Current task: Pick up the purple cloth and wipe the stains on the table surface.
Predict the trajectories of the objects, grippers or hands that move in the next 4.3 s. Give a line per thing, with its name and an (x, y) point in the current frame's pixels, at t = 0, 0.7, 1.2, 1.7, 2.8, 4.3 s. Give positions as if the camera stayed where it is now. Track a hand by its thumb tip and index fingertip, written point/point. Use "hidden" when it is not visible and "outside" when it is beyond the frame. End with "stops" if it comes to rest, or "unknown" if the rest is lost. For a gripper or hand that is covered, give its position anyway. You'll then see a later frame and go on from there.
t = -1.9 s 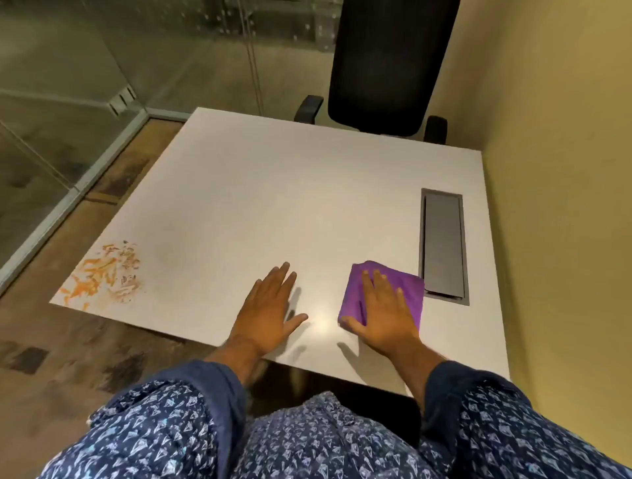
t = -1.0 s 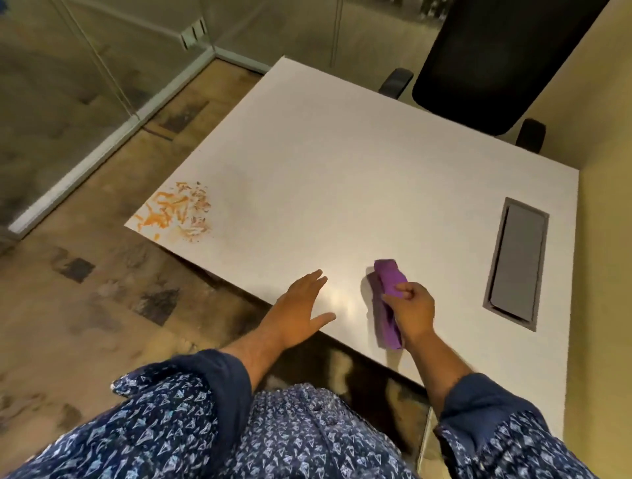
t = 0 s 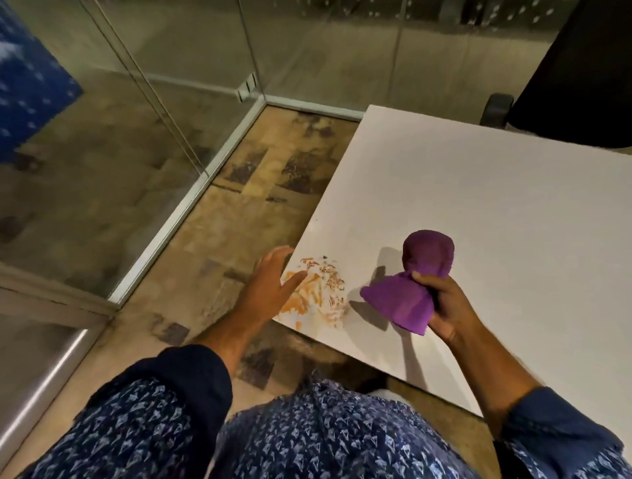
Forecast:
purple cloth: (415, 281) (379, 311) (395, 336) (345, 308) (323, 296) (342, 301)
left hand: (304, 270)/(292, 249) (326, 229)/(330, 221) (348, 238)/(365, 222) (337, 237)/(357, 230) (340, 234)/(357, 231) (343, 228)/(354, 231)
right hand: (407, 278)/(405, 270) (404, 312)/(393, 310) (377, 338)/(392, 331) (330, 304)/(329, 308) (305, 294)/(323, 281) (338, 292)/(359, 298)

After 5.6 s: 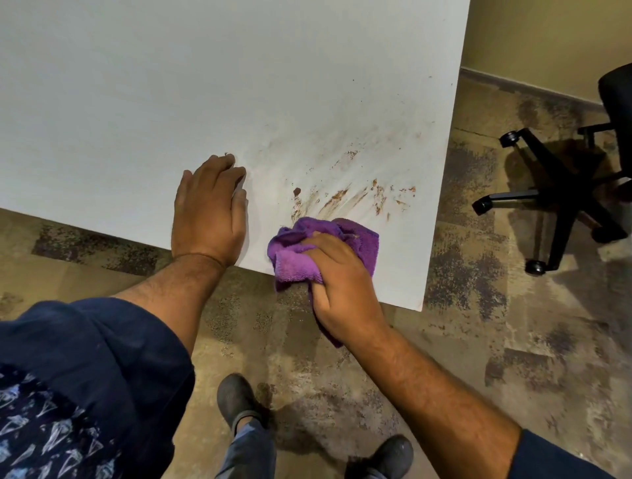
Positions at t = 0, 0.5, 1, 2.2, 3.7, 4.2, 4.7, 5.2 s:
purple cloth: (321, 251) (335, 181) (332, 206) (409, 203) (335, 238) (341, 214) (408, 232) (406, 221)
left hand: (235, 191)/(237, 171) (233, 190)/(235, 172) (232, 190)/(234, 173) (235, 192)/(236, 174) (236, 194)/(237, 172) (236, 194)/(236, 171) (247, 199)/(251, 176) (249, 199)/(254, 177)
right hand: (319, 275)/(298, 254) (320, 181)/(316, 160) (308, 210)/(292, 203) (402, 187)/(404, 169) (311, 221)/(299, 216) (317, 206)/(306, 202) (410, 211)/(398, 200) (406, 199)/(395, 182)

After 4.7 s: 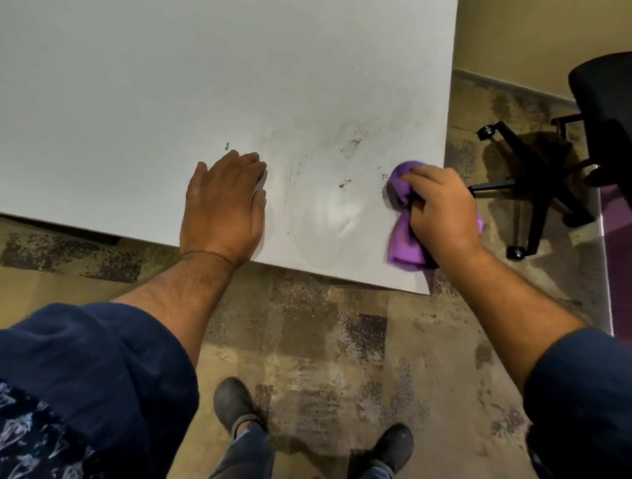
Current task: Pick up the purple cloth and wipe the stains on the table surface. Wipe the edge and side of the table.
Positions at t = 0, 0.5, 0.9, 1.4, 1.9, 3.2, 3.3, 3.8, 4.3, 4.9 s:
purple cloth: (415, 217) (412, 207) (397, 248) (363, 220) (391, 175) (356, 361) (346, 370) (348, 318) (381, 287) (319, 286)
left hand: (253, 189)/(256, 166) (256, 189)/(259, 167) (256, 189)/(258, 165) (256, 189)/(258, 165) (255, 188)/(258, 165) (275, 200)/(277, 198) (280, 207)/(283, 203) (296, 230)/(310, 208) (304, 266)/(334, 236) (303, 262)/(331, 236)
right hand: (416, 196)/(404, 186) (411, 185)/(400, 168) (390, 222)/(380, 207) (338, 210)/(325, 193) (365, 144)/(370, 157) (386, 359)/(409, 353) (375, 367)/(399, 368) (369, 331)/(400, 328) (390, 305)/(434, 296) (323, 301)/(358, 287)

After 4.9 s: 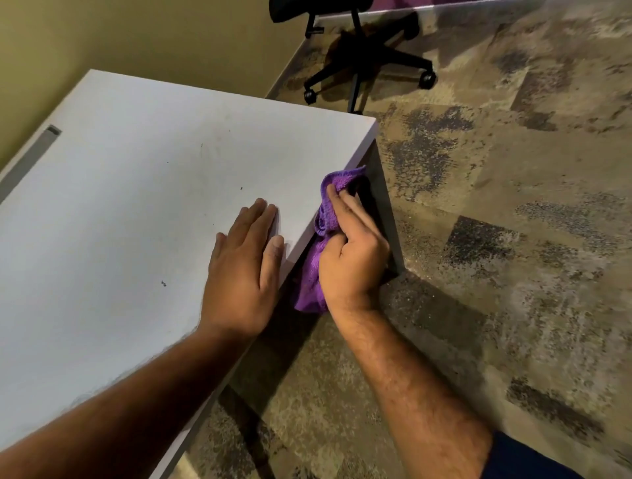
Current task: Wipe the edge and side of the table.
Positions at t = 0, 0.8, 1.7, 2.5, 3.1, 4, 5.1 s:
purple cloth: (326, 237) (357, 283) (355, 132) (372, 86) (338, 100) (297, 127) (360, 122)
left hand: (275, 236)/(270, 204) (248, 243)/(240, 219) (244, 238)/(233, 218) (258, 73)/(240, 83) (254, 93)/(240, 96) (254, 99)/(239, 102) (267, 91)/(245, 97)
right hand: (347, 238)/(336, 192) (374, 255)/(376, 222) (356, 108)/(323, 94) (366, 80)/(338, 67) (333, 104)/(315, 82) (300, 122)/(274, 112) (375, 133)/(346, 123)

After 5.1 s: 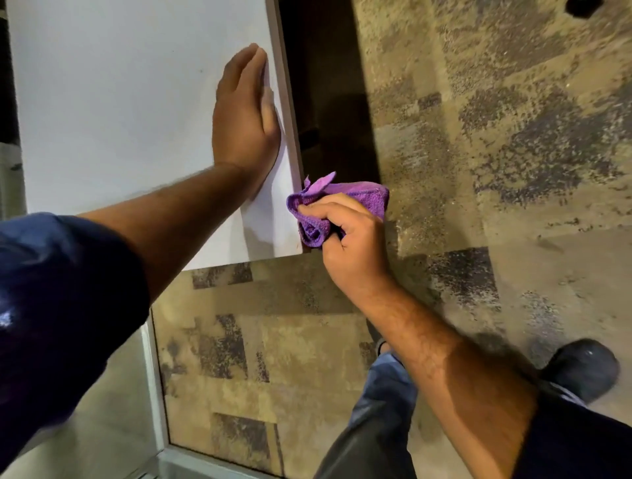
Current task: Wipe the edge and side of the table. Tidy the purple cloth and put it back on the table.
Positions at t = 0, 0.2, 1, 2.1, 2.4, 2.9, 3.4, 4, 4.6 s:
purple cloth: (334, 207) (335, 228) (311, 244) hidden hidden hidden hidden hidden outside
left hand: (270, 87)/(257, 55) (267, 122)/(253, 90) (267, 150)/(254, 116) unknown
right hand: (337, 230)/(312, 205) (341, 247)/(315, 227) (333, 248)/(306, 227) unknown

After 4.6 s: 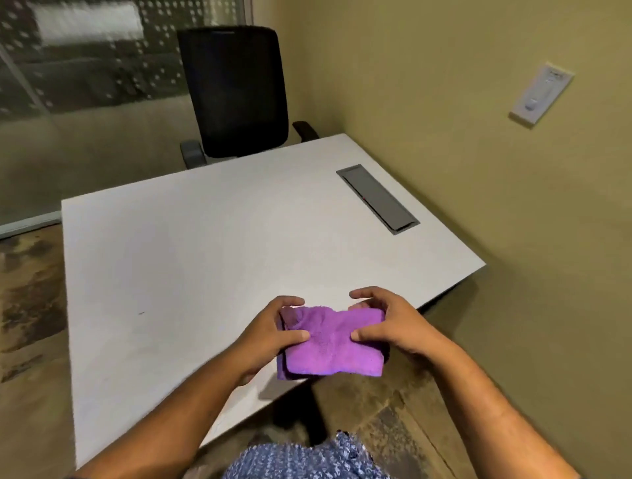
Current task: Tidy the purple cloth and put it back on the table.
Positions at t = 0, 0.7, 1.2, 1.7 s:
purple cloth: (332, 342) (388, 261) (408, 227) (394, 244)
left hand: (310, 339)/(306, 306) (370, 252)/(368, 243) (384, 227)/(371, 223) (390, 249)/(377, 242)
right hand: (352, 340)/(350, 305) (409, 266)/(391, 233) (423, 241)/(403, 215) (411, 247)/(398, 233)

